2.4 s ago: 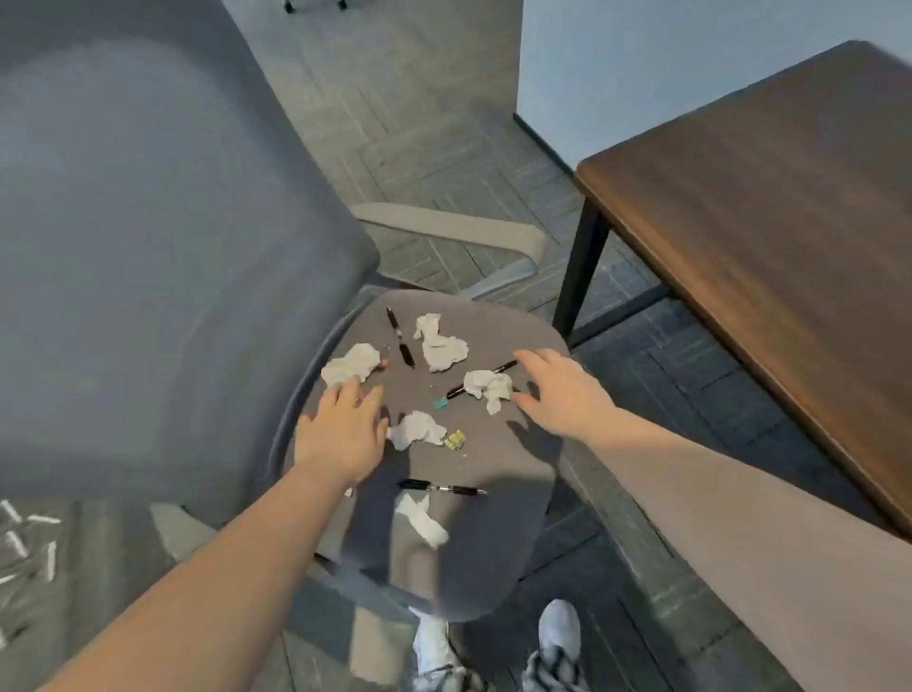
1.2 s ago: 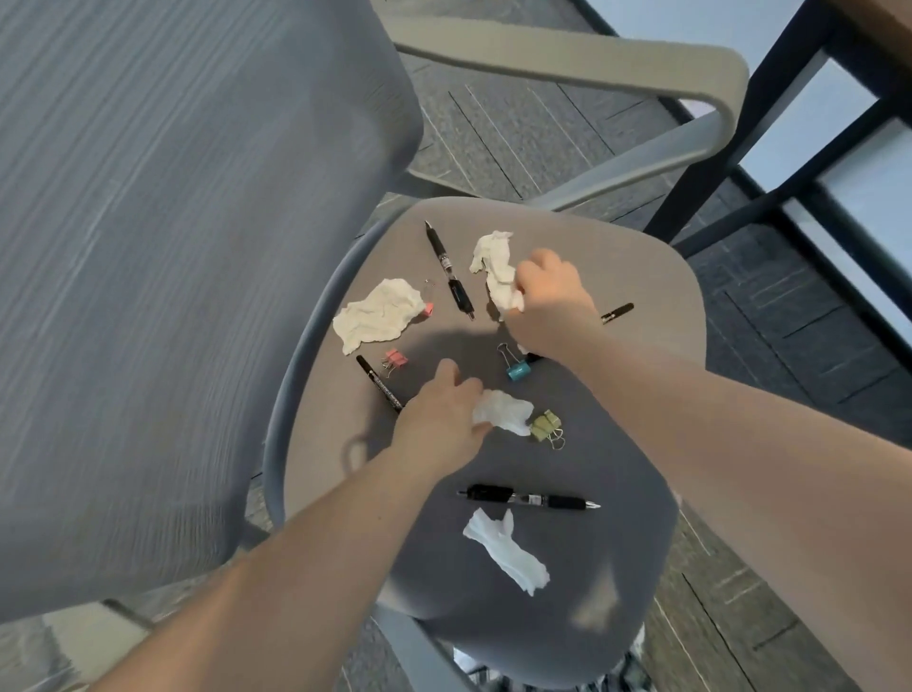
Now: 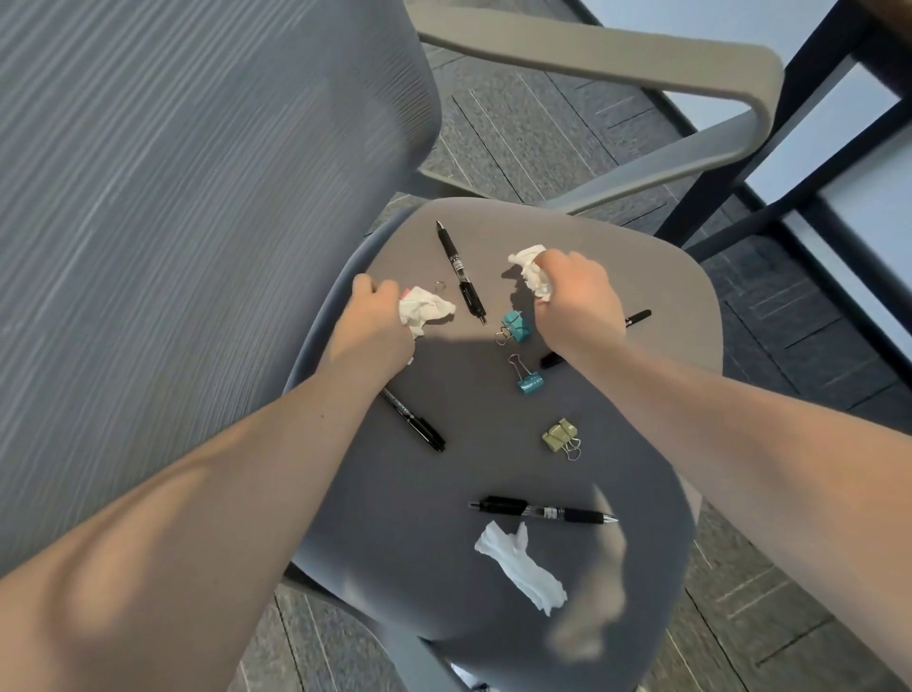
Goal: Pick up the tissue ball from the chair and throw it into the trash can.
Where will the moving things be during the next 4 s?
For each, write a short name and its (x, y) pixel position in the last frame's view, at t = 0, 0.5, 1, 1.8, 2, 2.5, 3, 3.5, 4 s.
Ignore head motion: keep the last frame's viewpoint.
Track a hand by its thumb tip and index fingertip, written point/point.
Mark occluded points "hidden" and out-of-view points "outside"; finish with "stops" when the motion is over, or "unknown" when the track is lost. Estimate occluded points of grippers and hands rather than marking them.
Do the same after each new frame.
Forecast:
crumpled white tissue: (423, 308) (446, 361) (505, 441) outside outside outside outside outside hidden
crumpled white tissue: hidden (424, 412) (465, 499) (823, 659) outside outside outside outside hidden
crumpled white tissue: hidden (596, 457) (723, 575) outside outside outside outside outside hidden
crumpled white tissue: (533, 271) (572, 381) hidden hidden hidden hidden hidden hidden hidden
twisted white tissue: (520, 566) (520, 566) (514, 558) outside outside outside outside outside hidden
left hand: (396, 324)/(391, 314) (424, 360)/(421, 326) (472, 439)/(470, 434) (887, 604)/(873, 588) outside outside outside outside outside
right hand: (553, 289)/(543, 272) (579, 386)/(569, 377) (503, 598)/(535, 541) outside outside outside outside outside outside

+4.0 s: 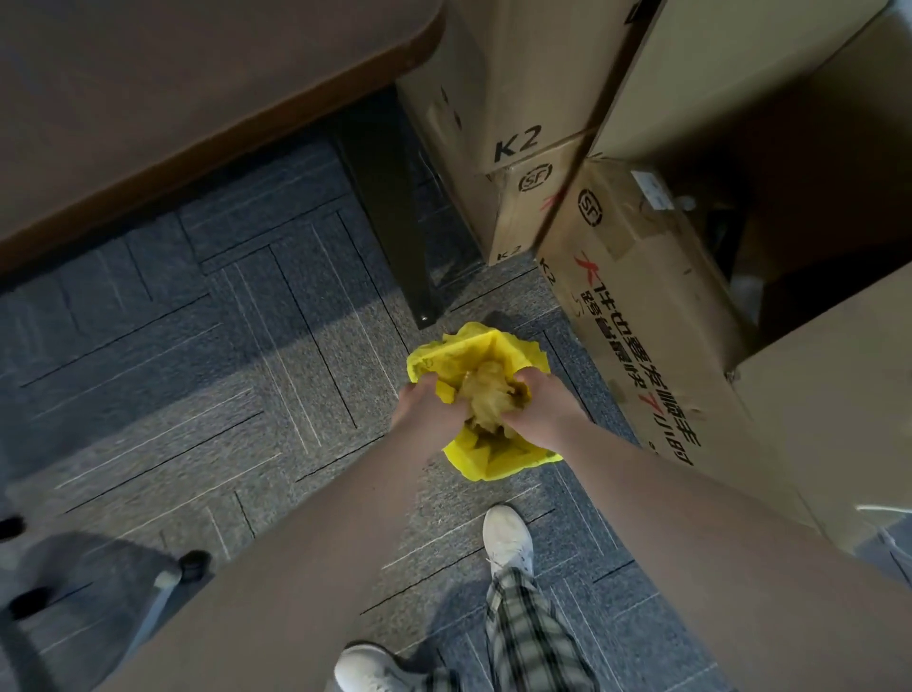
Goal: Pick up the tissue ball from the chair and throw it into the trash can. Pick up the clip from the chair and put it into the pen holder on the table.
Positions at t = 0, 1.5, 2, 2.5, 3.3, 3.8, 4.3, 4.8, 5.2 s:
left hand: (468, 391)/(440, 378) outside outside outside outside outside outside outside outside
right hand: (502, 413)/(516, 372) outside outside outside outside outside outside outside outside

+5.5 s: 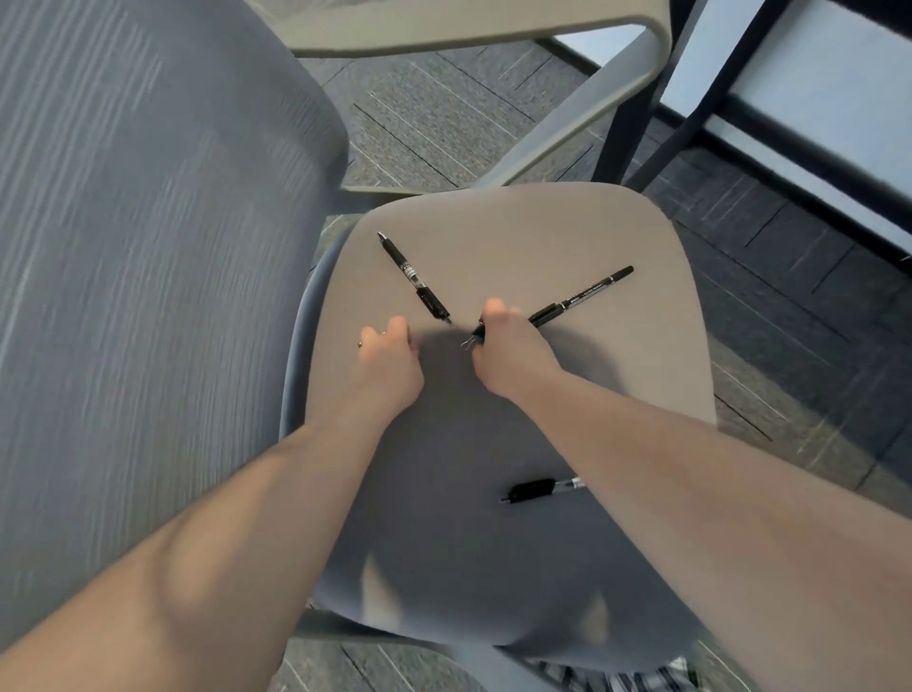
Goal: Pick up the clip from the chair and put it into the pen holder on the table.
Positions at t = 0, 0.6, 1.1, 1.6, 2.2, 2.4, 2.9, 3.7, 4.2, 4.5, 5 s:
teal binder clips: (477, 334) (740, 213) outside hidden outside outside outside outside outside stops
pink binder clip: (459, 306) (608, 227) outside outside outside outside hidden hidden outside outside outside
left hand: (405, 342)/(399, 340) (642, 214)/(620, 208) unknown
right hand: (487, 341)/(486, 327) (783, 213)/(805, 196) unknown

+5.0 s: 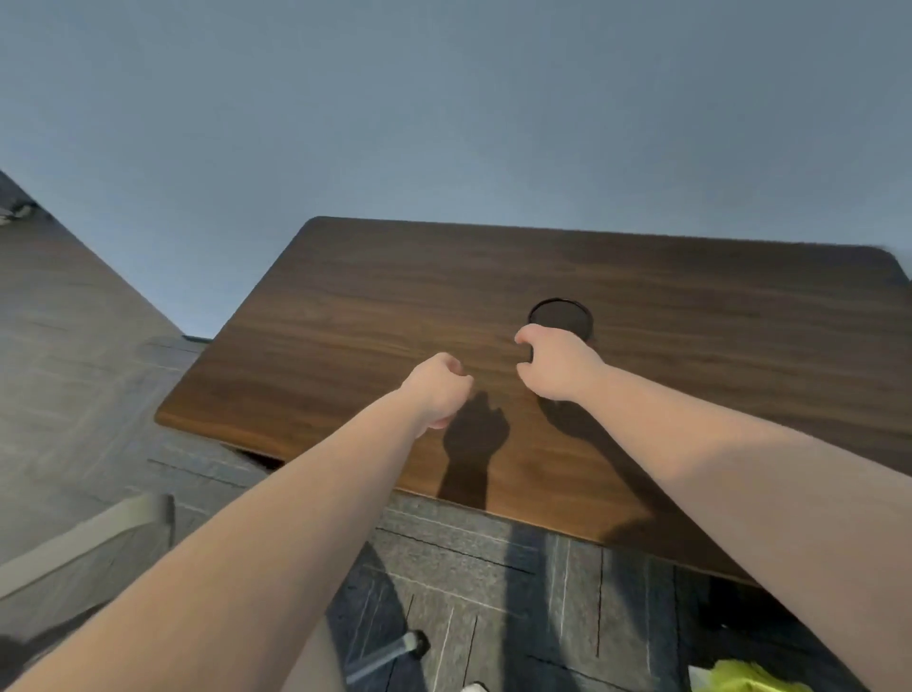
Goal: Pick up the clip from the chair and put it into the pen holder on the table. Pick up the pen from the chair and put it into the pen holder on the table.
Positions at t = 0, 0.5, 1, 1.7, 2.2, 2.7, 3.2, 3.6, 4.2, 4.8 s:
black retractable pen: hidden outside outside outside outside (198, 673) (248, 630) (257, 641) (272, 597) (369, 448)
black retractable pen: hidden (93, 687) (93, 687) (93, 687) (93, 687) (93, 687) (96, 679) outside (141, 656) (258, 465)
black capped pen: hidden hidden (197, 650) (197, 650) (197, 650) (197, 650) (210, 644) (224, 666) (239, 621) (361, 463)
left hand: (465, 374)/(460, 366) (224, 570)/(223, 550) outside outside outside outside outside/(125, 679) outside (129, 667)/(145, 648) (212, 493)/(235, 482)
right hand: (522, 360)/(515, 336) (292, 520)/(290, 485) outside/(199, 678) outside outside (193, 686)/(189, 668) (225, 648)/(215, 631) (234, 661)/(226, 654) (239, 622)/(250, 624) (339, 460)/(335, 452)

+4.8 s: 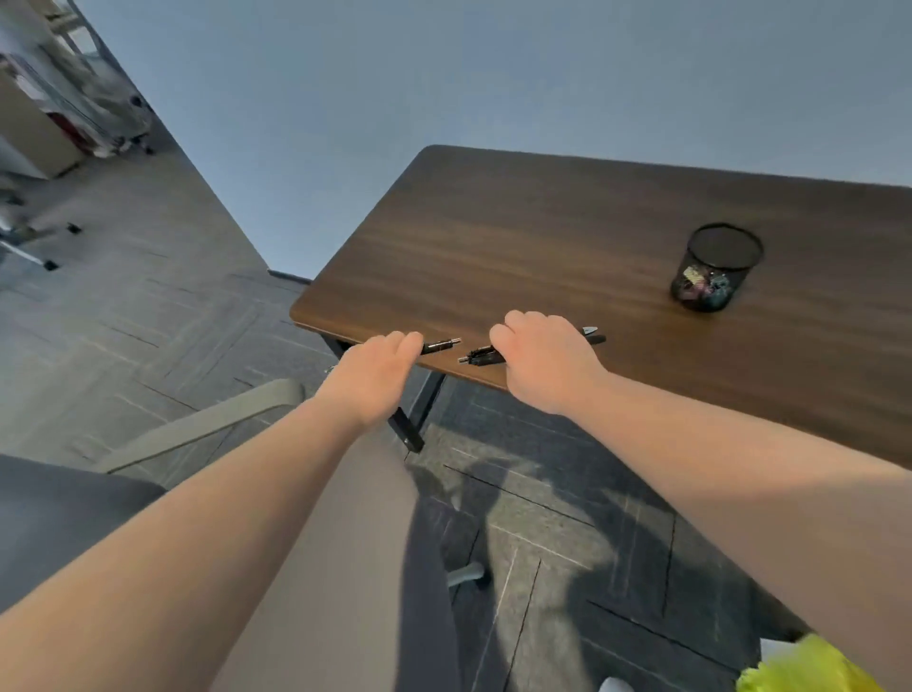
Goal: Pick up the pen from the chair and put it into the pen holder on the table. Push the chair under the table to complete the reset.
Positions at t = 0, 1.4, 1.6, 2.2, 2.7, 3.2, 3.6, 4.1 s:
black retractable pen: (527, 347) (786, 180) (762, 194) (730, 235) hidden hidden hidden hidden
black retractable pen: (423, 348) (743, 140) (742, 162) (730, 202) hidden hidden hidden hidden
black capped pen: (537, 350) (819, 154) (793, 170) (761, 213) hidden hidden hidden hidden
black capped pen: hidden (754, 137) (749, 161) (729, 194) hidden hidden hidden hidden
left hand: (385, 367)/(406, 359) (753, 149)/(754, 147) (751, 173)/(747, 171) (732, 208)/(726, 197) (698, 237)/(686, 201) (513, 384)/(495, 344) (241, 633)/(231, 554) outside
right hand: (508, 348)/(500, 343) (776, 183)/(784, 164) (760, 200)/(764, 184) (740, 218)/(741, 201) (726, 221)/(740, 179) (579, 377)/(556, 322) (358, 590)/(336, 508) outside

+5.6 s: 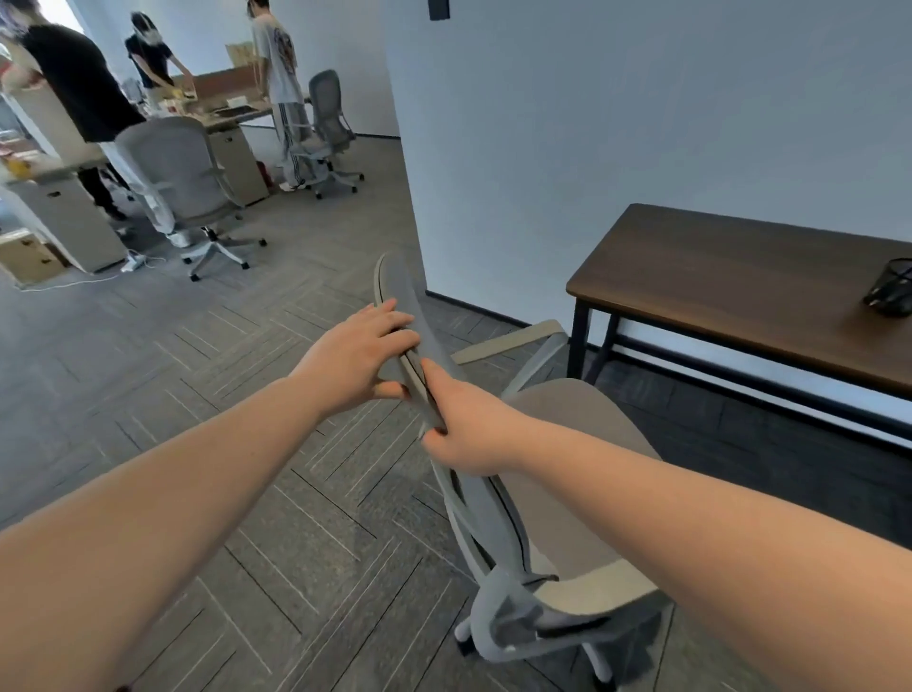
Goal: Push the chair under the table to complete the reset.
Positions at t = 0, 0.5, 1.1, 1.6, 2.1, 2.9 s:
gray office chair: (513, 492) (605, 537) (773, 613) outside outside outside
left hand: (400, 401)/(406, 347) (530, 446)/(465, 398) (786, 548)/(678, 481) outside/(892, 497) outside outside
right hand: (424, 425)/(411, 363) (606, 486)/(586, 433) (843, 516)/(866, 498) outside outside outside

